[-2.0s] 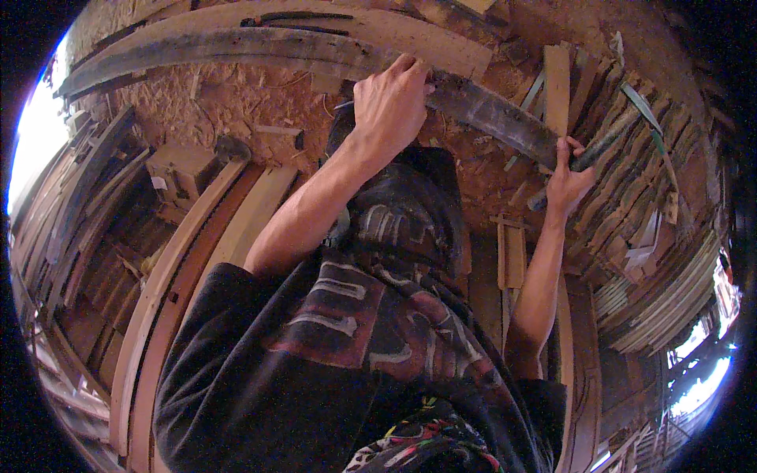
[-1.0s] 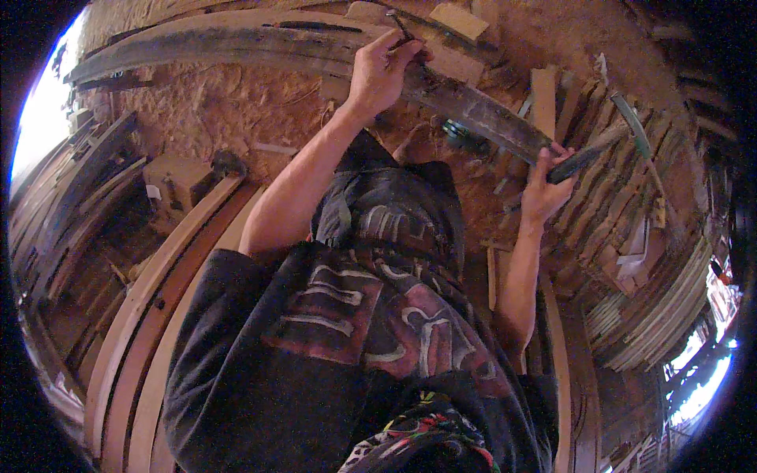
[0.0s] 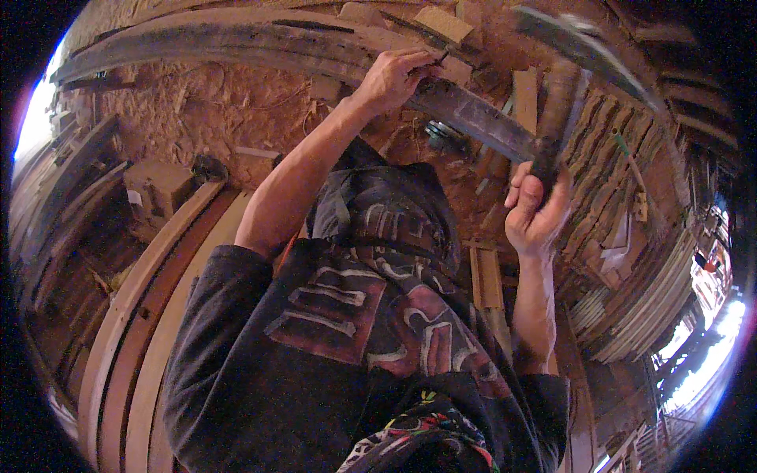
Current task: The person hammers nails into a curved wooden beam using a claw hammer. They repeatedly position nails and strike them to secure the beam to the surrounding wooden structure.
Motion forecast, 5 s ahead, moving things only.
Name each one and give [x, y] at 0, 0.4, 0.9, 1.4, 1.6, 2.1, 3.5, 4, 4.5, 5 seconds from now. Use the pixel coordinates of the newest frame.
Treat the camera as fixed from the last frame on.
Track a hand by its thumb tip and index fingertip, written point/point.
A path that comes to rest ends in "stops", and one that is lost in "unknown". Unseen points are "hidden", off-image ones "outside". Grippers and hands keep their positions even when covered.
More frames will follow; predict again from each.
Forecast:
hammer with steel head: [556, 112] [638, 147] [493, 90] [524, 116] [531, 126] [515, 112] [542, 63] [521, 85] [524, 85] [532, 99]
thin metal nail punch: [435, 64] [435, 64] [433, 61] [424, 42] [418, 31] [422, 52] [427, 50] [433, 31] [430, 44] [420, 79]
left hand: [426, 70]/[436, 59] [421, 72]/[434, 62] [423, 73]/[430, 64] [433, 32]/[421, 28] [427, 31]/[420, 29] [420, 56]/[418, 48] [434, 61]/[427, 55] [443, 37]/[429, 39] [441, 29]/[429, 20] [410, 92]/[424, 78]
right hand: [523, 175]/[529, 151] [557, 183]/[572, 154] [511, 157]/[523, 139] [511, 177]/[508, 162] [513, 181]/[510, 168] [509, 173]/[514, 156] [524, 115]/[530, 108] [491, 107]/[511, 98] [498, 103]/[512, 96] [507, 113]/[509, 105]

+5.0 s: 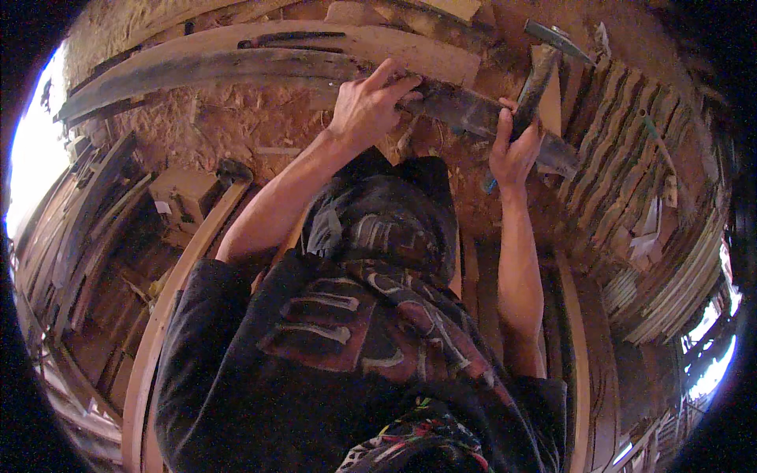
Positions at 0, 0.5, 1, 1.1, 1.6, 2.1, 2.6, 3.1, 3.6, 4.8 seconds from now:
hammer with steel head: [535, 92] [537, 90] [537, 88] [537, 87] [565, 116] [588, 128] [623, 152] [521, 121] [561, 112] [547, 125]
thin metal nail punch: [408, 85] [351, 91] [422, 59] [439, 53] [441, 54] [451, 61] [451, 60] [450, 65] [453, 70] [350, 100]
left hand: [400, 101]/[413, 84] [412, 92]/[413, 80] [451, 119]/[444, 102] [431, 69]/[432, 57] [438, 44]/[449, 36] [459, 69]/[474, 59] [452, 72]/[469, 62] [451, 78]/[469, 73] [453, 80]/[473, 74] [410, 104]/[421, 92]
right hand: [507, 111]/[510, 100] [508, 107]/[511, 100] [507, 107]/[510, 99] [507, 107]/[515, 96] [524, 135]/[530, 119] [545, 175]/[553, 151] [553, 195]/[565, 172] [524, 178]/[541, 160] [535, 154]/[546, 149] [525, 147]/[537, 139]

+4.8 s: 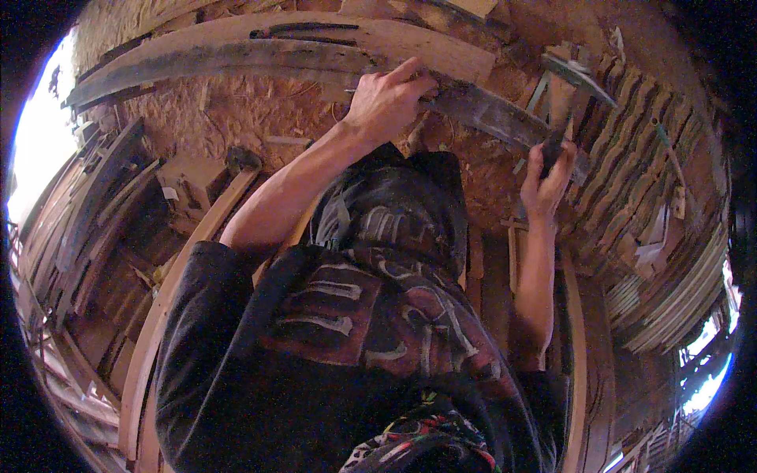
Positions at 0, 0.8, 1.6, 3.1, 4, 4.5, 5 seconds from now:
hammer with steel head: [558, 124] [507, 141] [521, 158] [552, 163] [547, 177] stops
thin metal nail punch: [354, 91] [396, 138] hidden [479, 82] [485, 76] [487, 81] [444, 83]
left hand: [416, 97]/[428, 84] [403, 140]/[391, 130] [458, 109]/[470, 87] [480, 78]/[503, 86] [482, 78]/[500, 87] [477, 91]/[494, 96] [523, 126]/[513, 115]
right hand: [534, 146]/[547, 138] [493, 175]/[501, 166] [514, 190]/[524, 180] [527, 198]/[530, 182] [504, 194]/[523, 182] [496, 195]/[519, 184] [522, 195]/[538, 186]

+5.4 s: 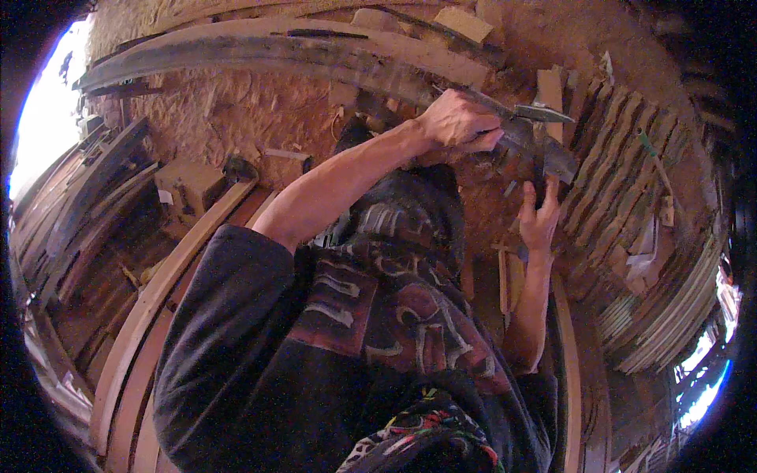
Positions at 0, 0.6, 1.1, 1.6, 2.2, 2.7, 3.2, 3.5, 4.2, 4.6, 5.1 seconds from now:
hammer with steel head: [539, 156] [528, 130] [528, 140] [524, 151] [517, 155] [525, 156] [523, 163] [522, 157] [529, 128] [541, 120] [541, 120]
thin metal nail punch: [440, 91] [427, 100] [429, 57] [469, 66] [452, 75] [451, 71] [432, 73] [426, 78] hidden hidden hidden
black pincers with orange bands: [322, 33] [322, 33] [322, 33] [322, 33] [322, 33] [322, 33] [322, 33] [322, 33] [322, 33] [322, 33] outside
left hand: [498, 135]/[486, 129] [485, 153]/[467, 145] [440, 31]/[449, 39] [456, 71]/[474, 66] [462, 86]/[469, 86] [454, 81]/[464, 80] [499, 110]/[486, 104] [467, 135]/[459, 130] [339, 22]/[333, 8] [346, 34]/[357, 23] [322, 0]/outside
right hand: [525, 183]/[539, 176] [531, 154]/[540, 136] [526, 158]/[539, 147] [517, 171]/[532, 159] [499, 169]/[498, 153] [502, 168]/[503, 155] [504, 182]/[500, 174] [506, 174]/[506, 167] [541, 134]/[541, 114] [542, 122]/[555, 112] [427, 58]/[433, 51]

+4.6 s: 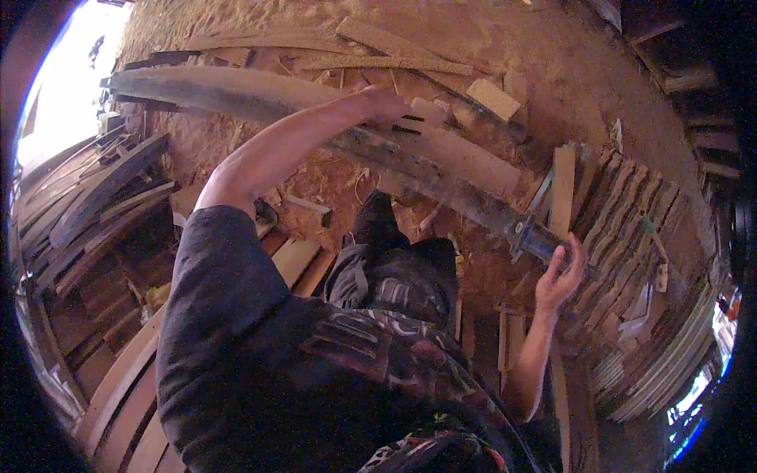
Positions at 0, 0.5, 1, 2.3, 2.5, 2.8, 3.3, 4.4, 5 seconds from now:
thin metal nail punch: hidden hidden [378, 84] [376, 115] [358, 115] [350, 119] [343, 125] [355, 120] [355, 114]
black pincers with orange bands: [405, 123] [379, 89] [444, 147] [471, 284] [478, 282] [505, 270] [511, 272] [509, 275] [557, 240]
left hand: [391, 121]/[402, 109] [375, 87]/[386, 72] [323, 158]/[351, 145] [428, 154]/[427, 144] [413, 167]/[414, 142] [410, 183]/[413, 147] [404, 188]/[407, 154] [404, 196]/[416, 154] [404, 192]/[415, 149]
right hand: [558, 246]/[571, 236] [473, 185]/[479, 174] [528, 161]/[464, 152] [478, 283]/[469, 254] [497, 267]/[481, 240] [536, 238]/[508, 209] [541, 235]/[509, 211] [528, 243]/[519, 239] [535, 249]/[537, 219]

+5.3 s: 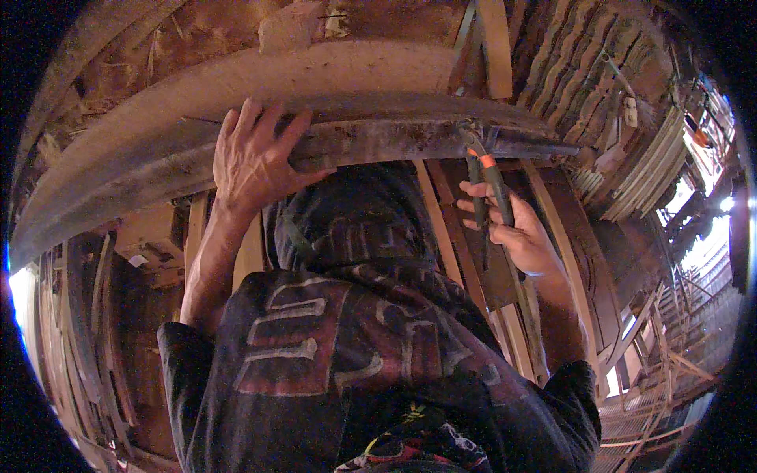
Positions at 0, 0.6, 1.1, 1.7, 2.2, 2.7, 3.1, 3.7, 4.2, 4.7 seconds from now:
thin metal nail punch: [206, 121] [212, 114] [219, 108] [225, 103] [223, 106] [221, 111] [213, 113] [220, 109] [224, 109] [228, 109]
black pincers with orange bands: [487, 189] [500, 193] [497, 176] [495, 189] [512, 190] [531, 155] [527, 141] [502, 193] [508, 173] [495, 191]
left hand: [319, 165]/[305, 109] [326, 170]/[313, 109] [332, 164]/[318, 105] [338, 162]/[323, 106] [332, 168]/[319, 107] [330, 171]/[316, 113] [325, 169]/[309, 114] [330, 167]/[316, 109] stops
right hand: [497, 235]/[475, 185] [505, 223]/[485, 188] [491, 200]/[484, 185] [487, 215]/[489, 204] [503, 210]/[496, 189] [540, 169]/[517, 158] [512, 141]/[493, 152] [487, 201]/[482, 172] [507, 206]/[494, 166] [499, 218]/[479, 169]

